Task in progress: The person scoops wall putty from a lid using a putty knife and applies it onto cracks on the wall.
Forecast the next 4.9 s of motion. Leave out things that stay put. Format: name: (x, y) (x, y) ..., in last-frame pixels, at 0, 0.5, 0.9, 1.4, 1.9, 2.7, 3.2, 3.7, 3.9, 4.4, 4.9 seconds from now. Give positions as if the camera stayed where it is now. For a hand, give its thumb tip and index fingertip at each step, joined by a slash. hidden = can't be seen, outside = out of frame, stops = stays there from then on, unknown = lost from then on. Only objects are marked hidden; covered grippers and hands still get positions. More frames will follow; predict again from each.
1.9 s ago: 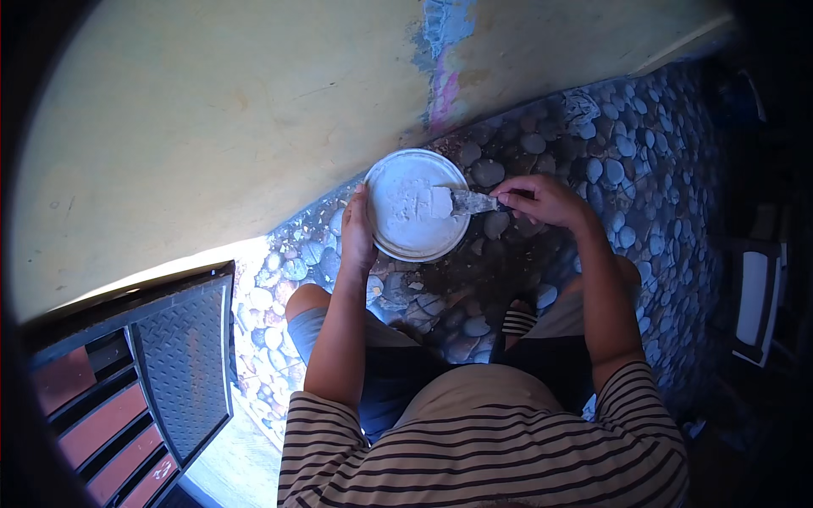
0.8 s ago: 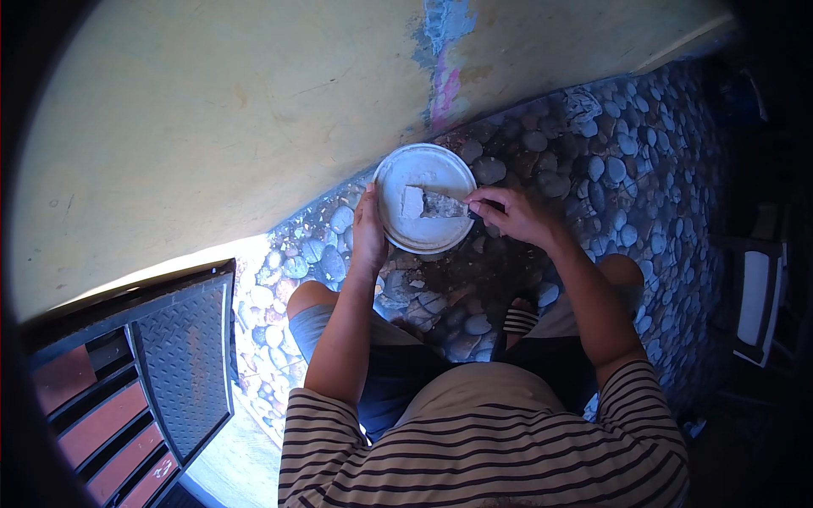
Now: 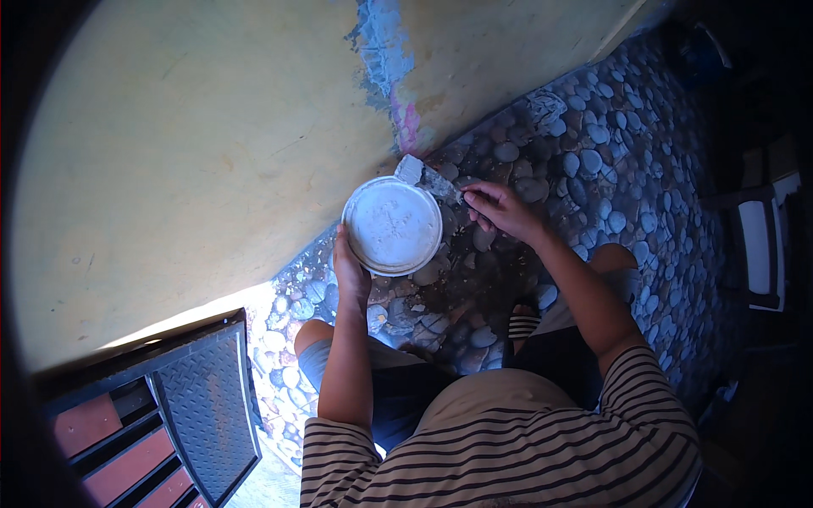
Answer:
round white plastic lid: (391, 226) (375, 233) (356, 244) (304, 299) (300, 291) (347, 246) (346, 260) (342, 260) (345, 257) (341, 251) (331, 264)
putty knife with black handle: (447, 190) (439, 161) (412, 164) (383, 174) (386, 176) (393, 167) (382, 159) (389, 176) (387, 168) (394, 173) (379, 161)
left hand: (339, 225)/(359, 217) (324, 236)/(341, 224) (303, 248)/(321, 235) (259, 316)/(273, 292) (261, 310)/(273, 289) (278, 252)/(303, 229) (286, 271)/(309, 247) (285, 273)/(305, 250) (290, 269)/(310, 245) (288, 264)/(307, 242) unknown
right hand: (466, 199)/(458, 198) (447, 175)/(451, 169) (404, 186)/(414, 174) (363, 192)/(380, 185) (370, 190)/(385, 187) (370, 202)/(381, 195) (361, 194)/(375, 183) (371, 203)/(383, 195) (368, 196)/(381, 188) (372, 199)/(384, 192) (363, 191)/(376, 181)

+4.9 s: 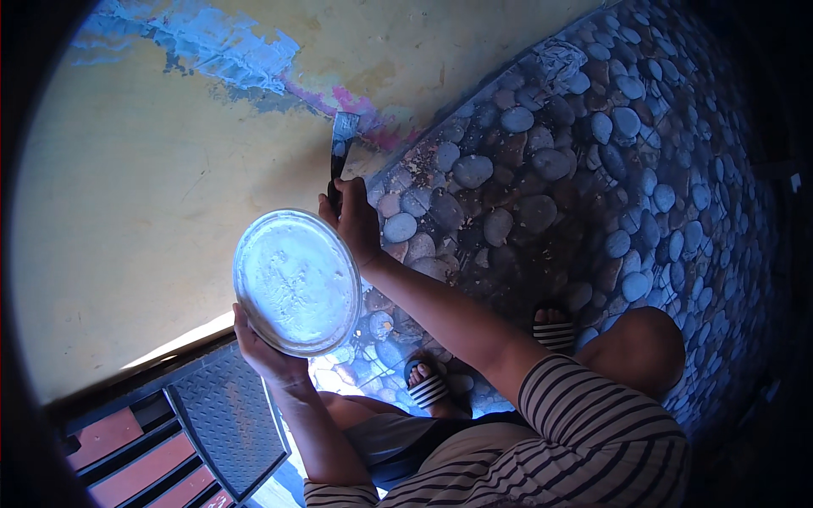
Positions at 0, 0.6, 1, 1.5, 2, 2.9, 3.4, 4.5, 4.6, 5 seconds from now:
round white plastic lid: (293, 287) (283, 304) (279, 311) (280, 306) (285, 301) (295, 277) (314, 266) (341, 289) (342, 289) (342, 280)
putty knife with black handle: (338, 160) (335, 155) (322, 149) (333, 157) (334, 185) (376, 143) (366, 226) (397, 250) (402, 252) (401, 273)
right hand: (324, 198)/(338, 183) (339, 175)/(332, 172) (323, 165)/(320, 175) (338, 172)/(336, 181) (336, 199)/(336, 208) (390, 164)/(402, 175) (386, 217)/(405, 214) (410, 240)/(402, 224) (417, 244)/(411, 228) (419, 267)/(415, 253)

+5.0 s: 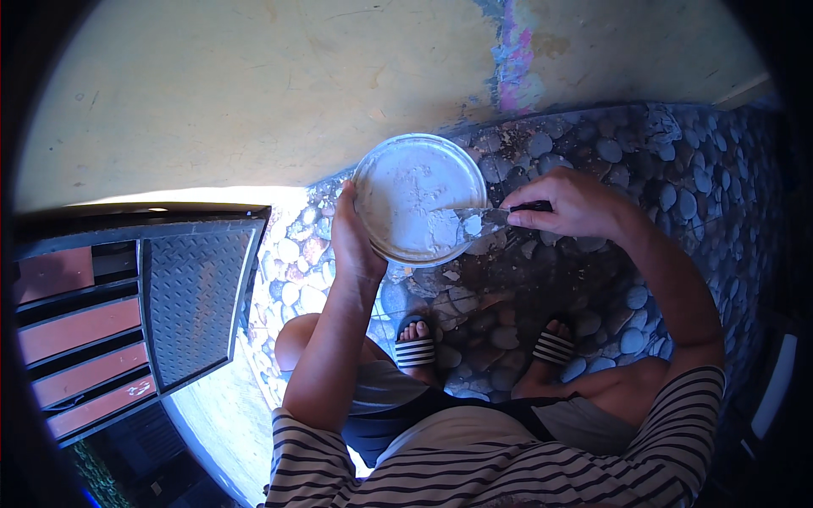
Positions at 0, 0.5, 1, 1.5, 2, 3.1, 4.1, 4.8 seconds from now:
round white plastic lid: (418, 199) (416, 193) (432, 194) (410, 184) (399, 186) (401, 188) stops
putty knife with black handle: (492, 220) (472, 226) (455, 214) (480, 166) (545, 105) outside outside outside
left hand: (348, 182)/(379, 172) (349, 189)/(374, 177) (366, 189)/(392, 178) (337, 190)/(365, 174) (323, 194)/(353, 175) stops
right hand: (517, 222)/(512, 209) (494, 231)/(508, 211) (476, 219)/(493, 206) (503, 181)/(498, 179) (554, 119)/(551, 127) outside outside outside

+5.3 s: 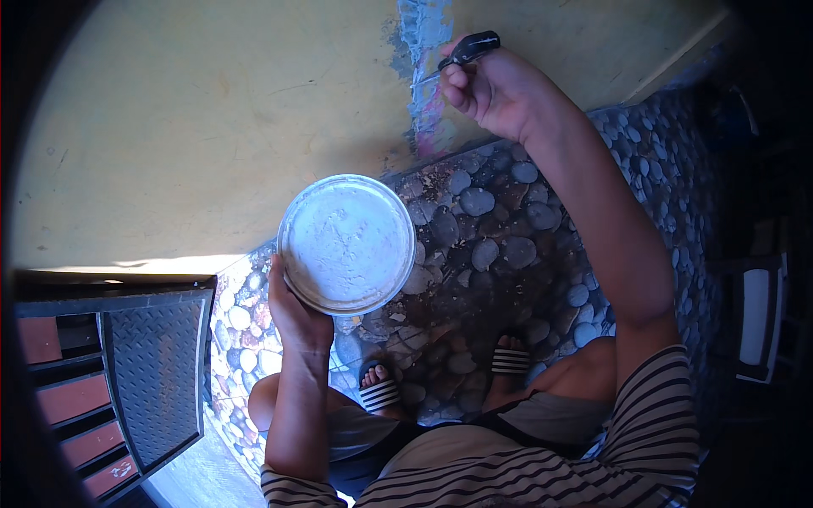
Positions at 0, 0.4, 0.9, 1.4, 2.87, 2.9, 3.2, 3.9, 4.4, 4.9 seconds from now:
round white plastic lid: (347, 245) (344, 246) (339, 248) (348, 245) (332, 249) (331, 249) hidden hidden hidden hidden
putty knife with black handle: (438, 69) (448, 51) (451, 45) (433, 34) (473, 70) (481, 76) (475, 144) (444, 103) (434, 101) (445, 81)
right hand: (452, 40)/(451, 52) (470, 16)/(470, 33) (470, 22)/(476, 35) (444, 15)/(443, 19) (488, 57)/(486, 71) (500, 65)/(497, 79) (479, 130)/(485, 141) (446, 88)/(448, 98) (436, 81)/(437, 91) (453, 65)/(449, 73)

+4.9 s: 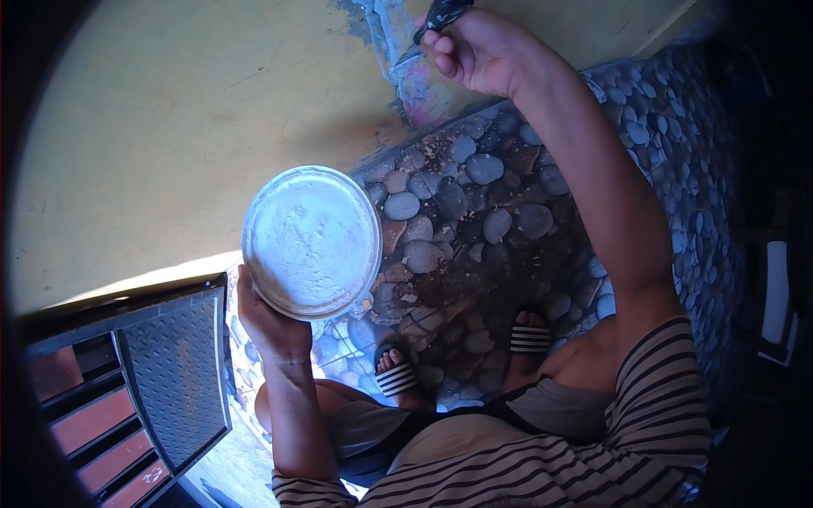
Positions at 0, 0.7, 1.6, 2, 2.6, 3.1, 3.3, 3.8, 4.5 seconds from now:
round white plastic lid: hidden (341, 233) (389, 250) (396, 258) (402, 268) (399, 265) (392, 263) (365, 239) (350, 220)
putty knife with black handle: (417, 42) (443, 198) (433, 197) (446, 197) (432, 204) (417, 235) (434, 218) (441, 237) (401, 237)
right hand: (423, 22)/(420, 32) (476, 186)/(458, 174) (465, 183)/(476, 168) (466, 189)/(478, 177) (459, 188)/(468, 169) (448, 218)/(456, 197) (457, 210)/(466, 190) (468, 225)/(475, 207) (424, 233)/(437, 222)

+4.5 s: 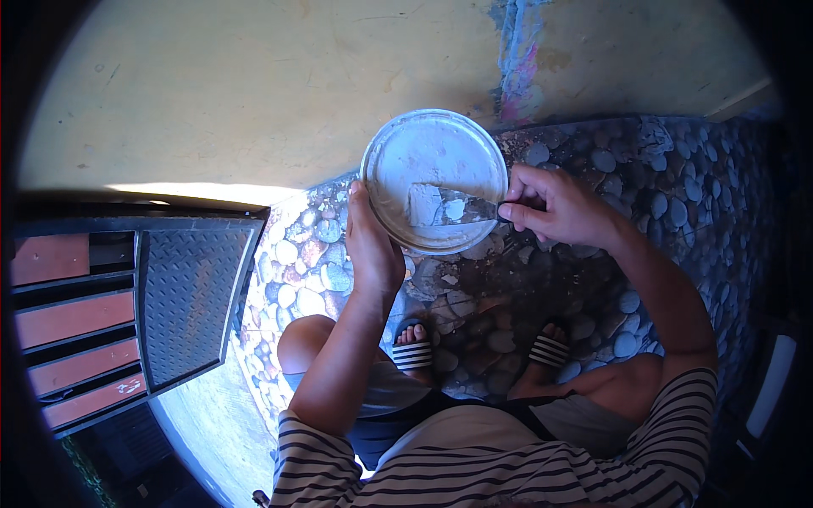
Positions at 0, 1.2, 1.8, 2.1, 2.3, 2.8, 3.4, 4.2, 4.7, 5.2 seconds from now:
round white plastic lid: (434, 182) (440, 188) (419, 181) (418, 181) (419, 182) (417, 184) (415, 186) (423, 188) stops
putty knife with black handle: (481, 210) (477, 183) (554, 121) (556, 109) (555, 99) (532, 51) (542, 78) (534, 47) outside (558, 26)
left hand: (353, 184)/(379, 171) (363, 194)/(388, 183) (342, 193)/(369, 178) (339, 192)/(369, 179) (341, 194)/(369, 178) (337, 195)/(364, 179) (335, 195)/(366, 181) (341, 196)/(372, 182) stops
right hand: (505, 212)/(517, 206) (504, 190)/(513, 190) (573, 134)/(574, 138) (575, 120)/(574, 124) (577, 106)/(573, 112) (558, 17)/(548, 29) (575, 54)/(575, 64) (560, 12)/(559, 25) outside outside/(580, 6)

